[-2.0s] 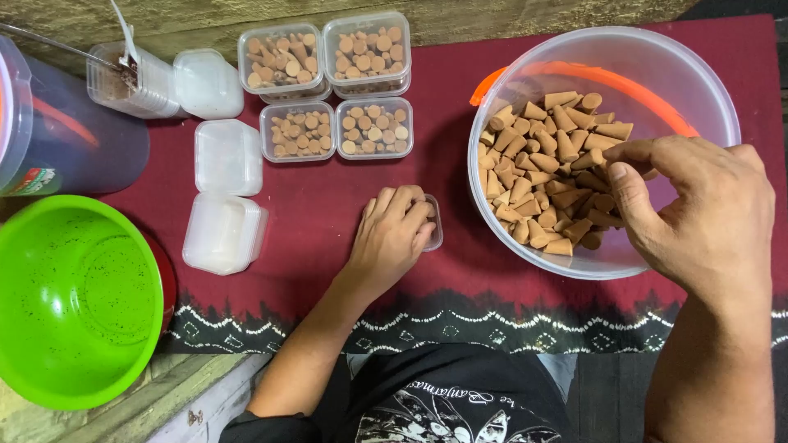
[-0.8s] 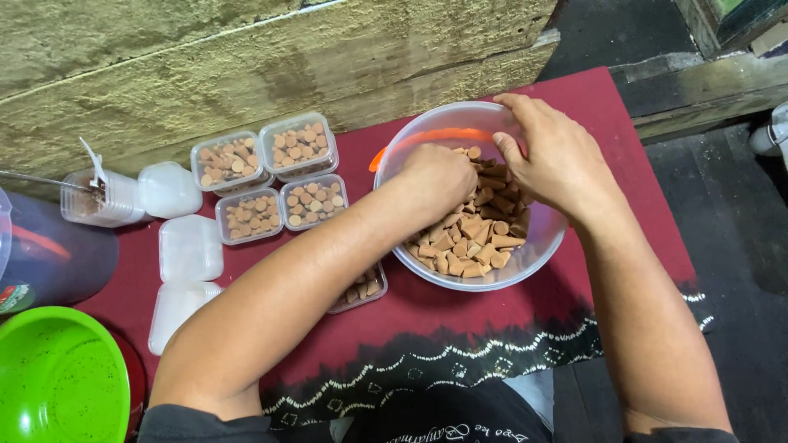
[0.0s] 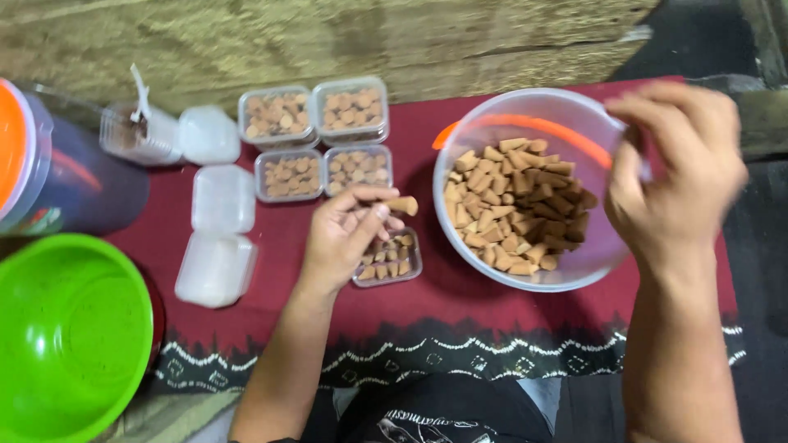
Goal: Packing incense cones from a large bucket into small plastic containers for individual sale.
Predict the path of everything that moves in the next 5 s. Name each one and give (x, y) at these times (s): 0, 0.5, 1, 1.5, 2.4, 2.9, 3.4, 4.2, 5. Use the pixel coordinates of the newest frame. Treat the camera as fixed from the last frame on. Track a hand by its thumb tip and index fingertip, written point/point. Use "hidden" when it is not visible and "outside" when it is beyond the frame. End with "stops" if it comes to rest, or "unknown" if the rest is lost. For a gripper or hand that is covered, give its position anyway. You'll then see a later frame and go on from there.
brown incense cone: (401, 206) (394, 306) (411, 263) (411, 261) (405, 255) (409, 266) stops
left hand: (387, 209)/(395, 194) (372, 309)/(372, 301) (350, 287)/(341, 260) (362, 287)/(344, 247) (364, 285)/(350, 245) (367, 289)/(351, 246) (322, 276)/(327, 292) (419, 232)/(442, 236) (540, 206)/(546, 185)
right hand: (640, 129)/(611, 108) (393, 320)/(394, 297) (405, 269)/(398, 255) (403, 268)/(395, 255) (421, 278)/(399, 257) (422, 280)/(403, 269) (523, 338)/(513, 329) (536, 227)/(532, 226) (564, 203)/(563, 189)

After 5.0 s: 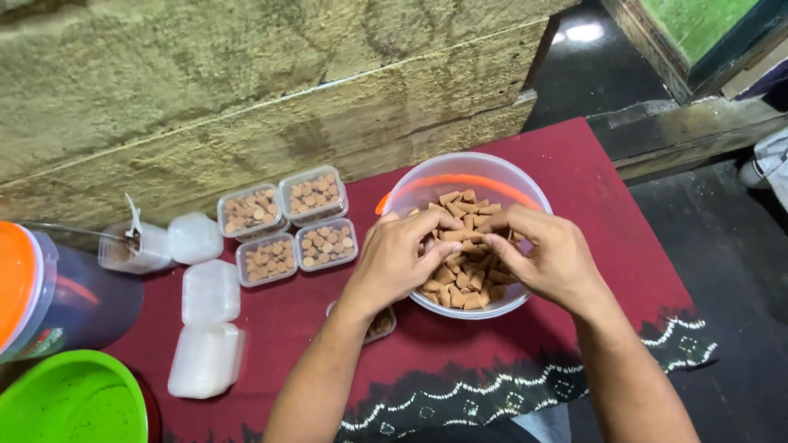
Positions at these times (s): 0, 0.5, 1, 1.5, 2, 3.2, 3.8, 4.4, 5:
brown incense cone: (459, 235) (462, 243) (465, 240) (461, 241) (462, 241) (372, 251) (333, 332) (358, 310) (367, 304)
left hand: (460, 244)/(461, 227) (456, 255)/(455, 238) (456, 253)/(457, 236) (455, 253)/(454, 237) (456, 251)/(455, 237) (381, 262)/(379, 241) (343, 340)/(332, 325) (354, 314)/(352, 309) (360, 325)/(366, 313)
right hand: (484, 237)/(479, 227) (484, 244)/(480, 238) (486, 240)/(486, 237) (479, 250)/(482, 241) (485, 246)/(487, 243) (515, 257)/(487, 249) (383, 344)/(368, 329) (383, 322)/(367, 306) (378, 315)/(375, 309)

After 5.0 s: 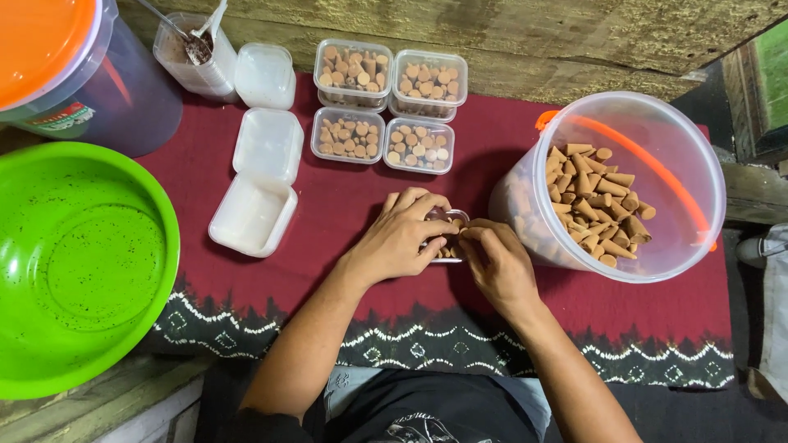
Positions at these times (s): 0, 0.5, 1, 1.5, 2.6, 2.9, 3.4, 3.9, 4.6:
brown incense cone: hidden hidden hidden hidden hidden hidden hidden (611, 172) (645, 180)
left hand: (442, 244)/(451, 234) (440, 242)/(451, 229) (425, 203)/(439, 200) (574, 209)/(586, 191) (572, 210)/(545, 209) (571, 208)/(544, 207) (570, 208)/(544, 207) (624, 201)/(636, 151) (656, 181)/(657, 176)
right hand: (462, 241)/(465, 234) (464, 237)/(458, 231) (648, 320)/(620, 295) (605, 167)/(605, 159) (639, 160)/(626, 157) (615, 208)/(604, 208) (599, 219)/(598, 221) (623, 179)/(623, 184) (658, 187)/(662, 176)

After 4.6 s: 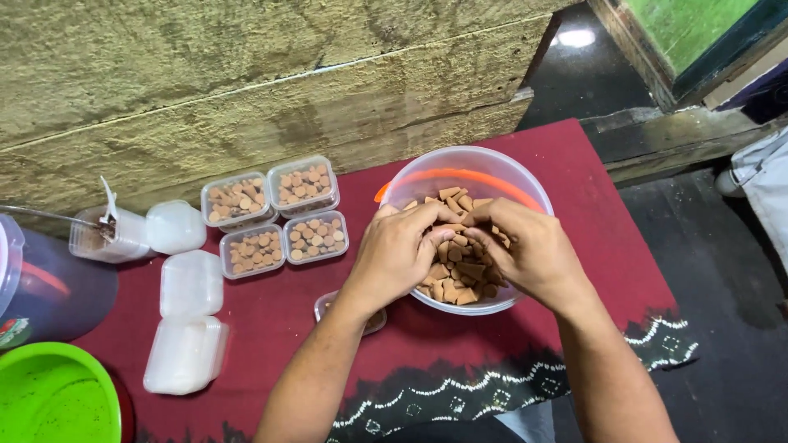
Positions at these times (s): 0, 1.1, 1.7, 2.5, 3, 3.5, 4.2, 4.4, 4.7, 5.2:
brown incense cone: (451, 229) (456, 237) (357, 245) (324, 313) (335, 311) (331, 310) hidden hidden hidden hidden
left hand: (453, 230)/(458, 222) (463, 239)/(464, 231) (362, 249)/(364, 236) (325, 317)/(323, 315) (335, 318)/(334, 309) (329, 318)/(332, 306) (403, 255)/(407, 251) (469, 253)/(478, 250) (467, 217)/(465, 223) (478, 198)/(479, 197)
right hand: (467, 229)/(463, 221) (476, 227)/(469, 228) (489, 221)/(476, 211) (479, 215)/(476, 217) (479, 216)/(472, 219) (480, 216)/(470, 217) (514, 155)/(508, 123) (493, 157)/(478, 142) (498, 148)/(478, 150) (497, 150)/(480, 152)

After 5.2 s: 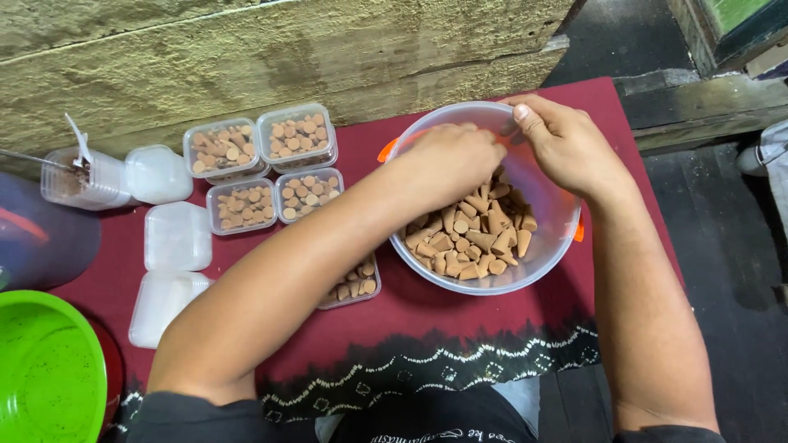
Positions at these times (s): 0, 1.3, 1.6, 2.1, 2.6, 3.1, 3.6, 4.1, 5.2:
brown incense cone: hidden (369, 195) (476, 169) (473, 174) (480, 172) (408, 156) (339, 271) (340, 269) hidden
left hand: (491, 162)/(492, 160) (368, 210)/(353, 185) (474, 179)/(483, 154) (461, 185)/(467, 166) (469, 183)/(475, 161) (402, 164)/(408, 138) (338, 277)/(337, 271) (342, 274)/(339, 270) (396, 252)/(402, 242)
right hand: (520, 107)/(499, 108) (526, 114)/(512, 103) (486, 182)/(484, 165) (498, 179)/(498, 180) (512, 167)/(501, 168) (534, 150)/(520, 132) (528, 152)/(511, 144) (527, 153)/(511, 146) (558, 118)/(547, 92)

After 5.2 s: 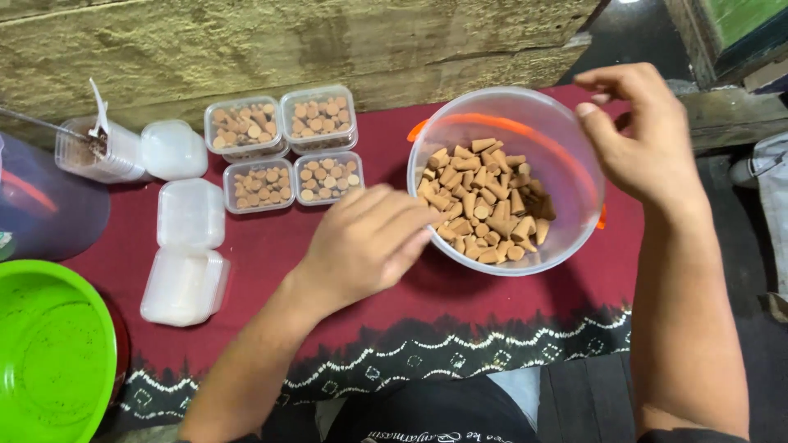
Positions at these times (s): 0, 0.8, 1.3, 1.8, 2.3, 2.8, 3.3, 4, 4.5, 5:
brown incense cone: hidden hidden hidden hidden (506, 171) (496, 179) (498, 184) (355, 188) (364, 249) (368, 249)
left hand: (430, 227)/(436, 219) (493, 224)/(490, 216) (509, 214)/(531, 239) (532, 189)/(534, 184) (514, 184)/(509, 164) (501, 190)/(497, 173) (501, 197)/(491, 181) (347, 188)/(361, 160) (365, 257)/(365, 248) (371, 254)/(368, 249)
right hand: (587, 107)/(577, 82) (546, 116)/(532, 94) (545, 117)/(535, 93) (559, 112)/(551, 80) (519, 174)/(523, 165) (518, 180)/(523, 181) (513, 189)/(531, 197) (537, 175)/(535, 160) (532, 172)/(530, 161) (530, 169)/(528, 163)

